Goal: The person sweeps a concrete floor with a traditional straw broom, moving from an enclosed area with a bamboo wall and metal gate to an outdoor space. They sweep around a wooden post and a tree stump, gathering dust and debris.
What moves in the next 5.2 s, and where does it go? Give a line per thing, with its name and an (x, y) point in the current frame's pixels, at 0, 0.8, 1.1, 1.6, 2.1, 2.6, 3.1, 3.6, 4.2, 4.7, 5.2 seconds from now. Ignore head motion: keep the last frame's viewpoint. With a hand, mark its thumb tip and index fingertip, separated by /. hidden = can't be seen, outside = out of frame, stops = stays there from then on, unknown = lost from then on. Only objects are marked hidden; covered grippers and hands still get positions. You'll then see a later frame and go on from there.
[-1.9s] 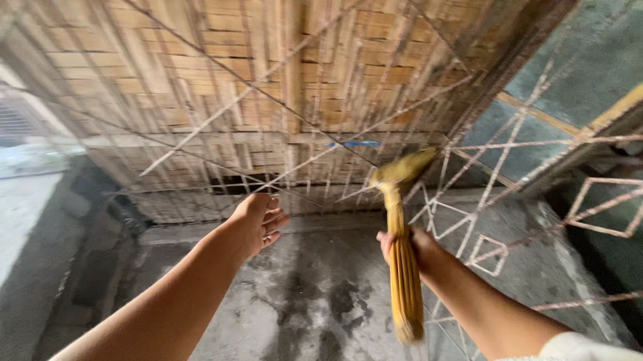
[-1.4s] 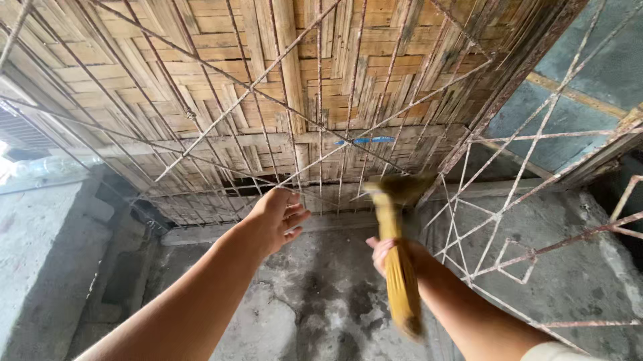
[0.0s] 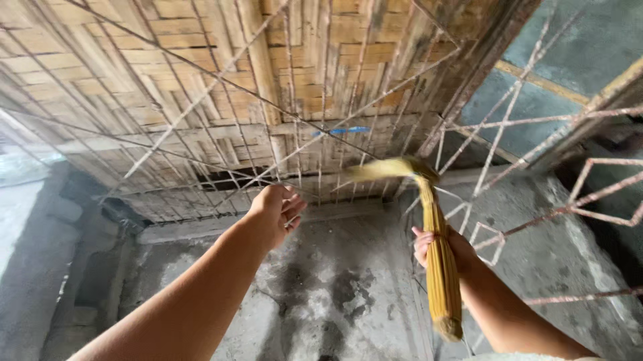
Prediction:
yellow straw broom: (434, 223) (285, 243) (167, 300) (195, 266) outside (172, 289) (66, 310) (213, 225) (78, 292) (173, 244) (108, 286)
left hand: (288, 194)/(297, 190) (93, 268)/(109, 268) (41, 291)/(54, 288) outside outside outside outside outside outside/(15, 276) (18, 282)/(37, 279) (81, 243)/(93, 242)
right hand: (430, 225)/(411, 233) (288, 250)/(275, 252) (163, 301)/(150, 313) (201, 271)/(183, 280) outside (175, 285)/(155, 293) (66, 312)/(53, 323) (215, 217)/(206, 223) (114, 321)/(94, 284) (217, 253)/(194, 242) (157, 302)/(148, 285)

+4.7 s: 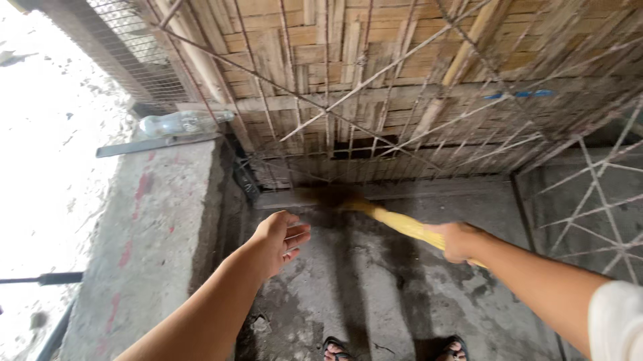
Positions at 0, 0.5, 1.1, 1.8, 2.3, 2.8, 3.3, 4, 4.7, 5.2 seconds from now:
yellow straw broom: (397, 221) (341, 244) (427, 231) (472, 257) (543, 268) (558, 291) (500, 278) (428, 309) (390, 303) (510, 300)
left hand: (291, 219)/(299, 220) (340, 197)/(348, 199) (390, 192)/(395, 195) (413, 190)/(421, 192) (435, 202)/(442, 206) (480, 207)/(489, 212) (460, 209)/(468, 214) (450, 215)/(457, 218) (458, 220)/(466, 220) (456, 228)/(463, 227)
right hand: (456, 251)/(418, 225) (394, 283)/(377, 258) (506, 324)/(486, 291) (557, 343)/(533, 310) (606, 339)/(594, 313) (570, 325)/(570, 299) (510, 319)/(510, 298) (478, 351)/(460, 336) outside/(434, 346) outside/(545, 341)

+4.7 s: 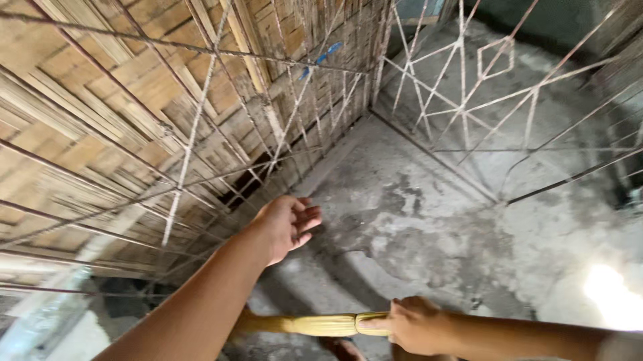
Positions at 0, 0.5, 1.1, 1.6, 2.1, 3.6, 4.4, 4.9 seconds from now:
yellow straw broom: (306, 325) (386, 232) (420, 264) (418, 278) (368, 268) (532, 287) (484, 224) (481, 205)
rusty metal gate with diamond pattern: (497, 70) (497, 70) (497, 70) (497, 70) (497, 70) (497, 70) outside (604, 21)
left hand: (301, 211)/(309, 204) (306, 219)/(311, 211) (349, 227)/(357, 222) (396, 221)/(402, 215) (353, 165)/(364, 160) (541, 95)/(533, 111) outside outside
right hand: (393, 340)/(363, 326) (446, 262)/(424, 244) (479, 331)/(477, 318) (470, 312)/(454, 296) (440, 319)/(422, 288) (540, 358)/outside (487, 270)/(481, 277) (496, 292)/(499, 283)

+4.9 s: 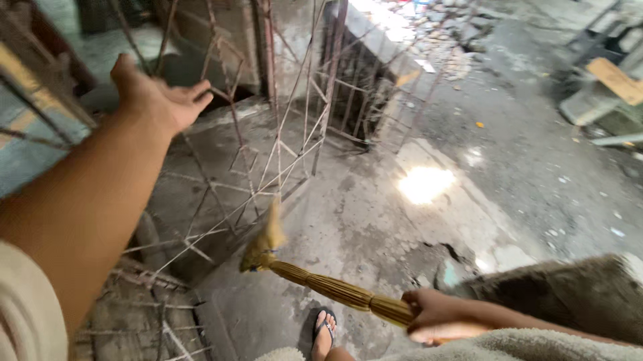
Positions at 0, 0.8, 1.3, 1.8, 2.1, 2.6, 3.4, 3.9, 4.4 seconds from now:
yellow straw broom: (327, 287) (309, 329) (346, 302) (290, 326) (337, 260) (314, 290) (283, 274) (280, 327) (303, 327)
rusty metal gate with diamond pattern: (221, 130) (166, 157) (124, 184) (72, 206) (97, 183) (115, 184) (88, 184) (80, 191) (68, 232)
left hand: (118, 59)/(159, 78) outside/(85, 146) (4, 204)/(99, 193) (68, 283)/(95, 284) (16, 253)/(48, 273) outside (1, 228)/(28, 207) outside/(23, 205) (44, 209)/outside
right hand: (419, 338)/(401, 315) (404, 334)/(367, 319) (410, 323)/(412, 310) (355, 343)/(343, 325) (357, 292)/(353, 280) (365, 310)/(356, 307) (367, 316)/(351, 284) (363, 335)/(351, 326) (383, 306)/(361, 301)

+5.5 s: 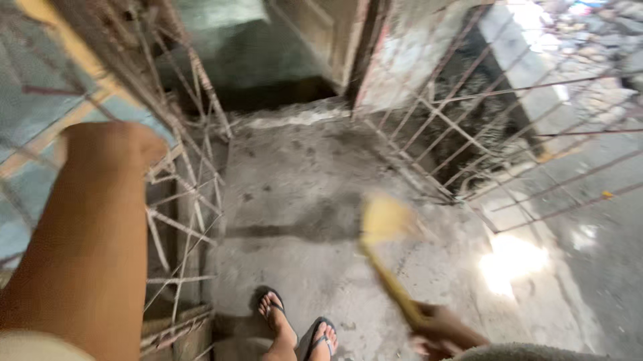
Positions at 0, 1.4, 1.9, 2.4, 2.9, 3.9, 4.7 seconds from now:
yellow straw broom: (387, 276) (325, 247) (328, 186) (309, 182) (332, 187) (355, 151) (404, 157)
rusty metal gate with diamond pattern: (151, 160) (158, 155) (170, 147) (169, 163) (174, 134) (175, 143) (182, 130)
left hand: (149, 161)/(132, 151) (80, 110)/(119, 103) (110, 120)/(139, 114) (109, 112)/(113, 107) (87, 128)/(120, 117) (90, 142)/(117, 128) (110, 110)/(119, 95)
right hand: (408, 335)/(402, 308) (357, 249)/(355, 252) (361, 175)/(363, 185) (339, 174)/(338, 186) (365, 206)/(360, 198) (392, 157)/(379, 165) (410, 168)/(404, 173)

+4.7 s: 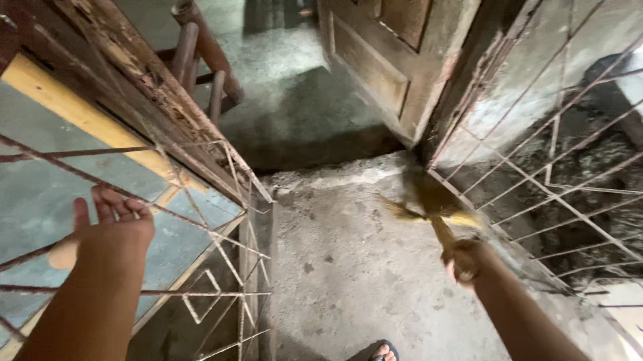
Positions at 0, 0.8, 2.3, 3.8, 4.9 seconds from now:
yellow straw broom: (442, 231) (407, 283) (364, 202) (420, 229) (460, 309)
rusty metal gate with diamond pattern: (166, 231) (179, 248) (237, 103) hidden hidden
left hand: (67, 231)/(80, 208) (60, 253)/(77, 227) (319, 82)/(322, 97) (435, 161)/(428, 165) (545, 162)/(548, 182)
right hand: (453, 245)/(445, 251) (494, 306)/(465, 289) (379, 238)/(376, 241) (398, 265)/(394, 267) outside

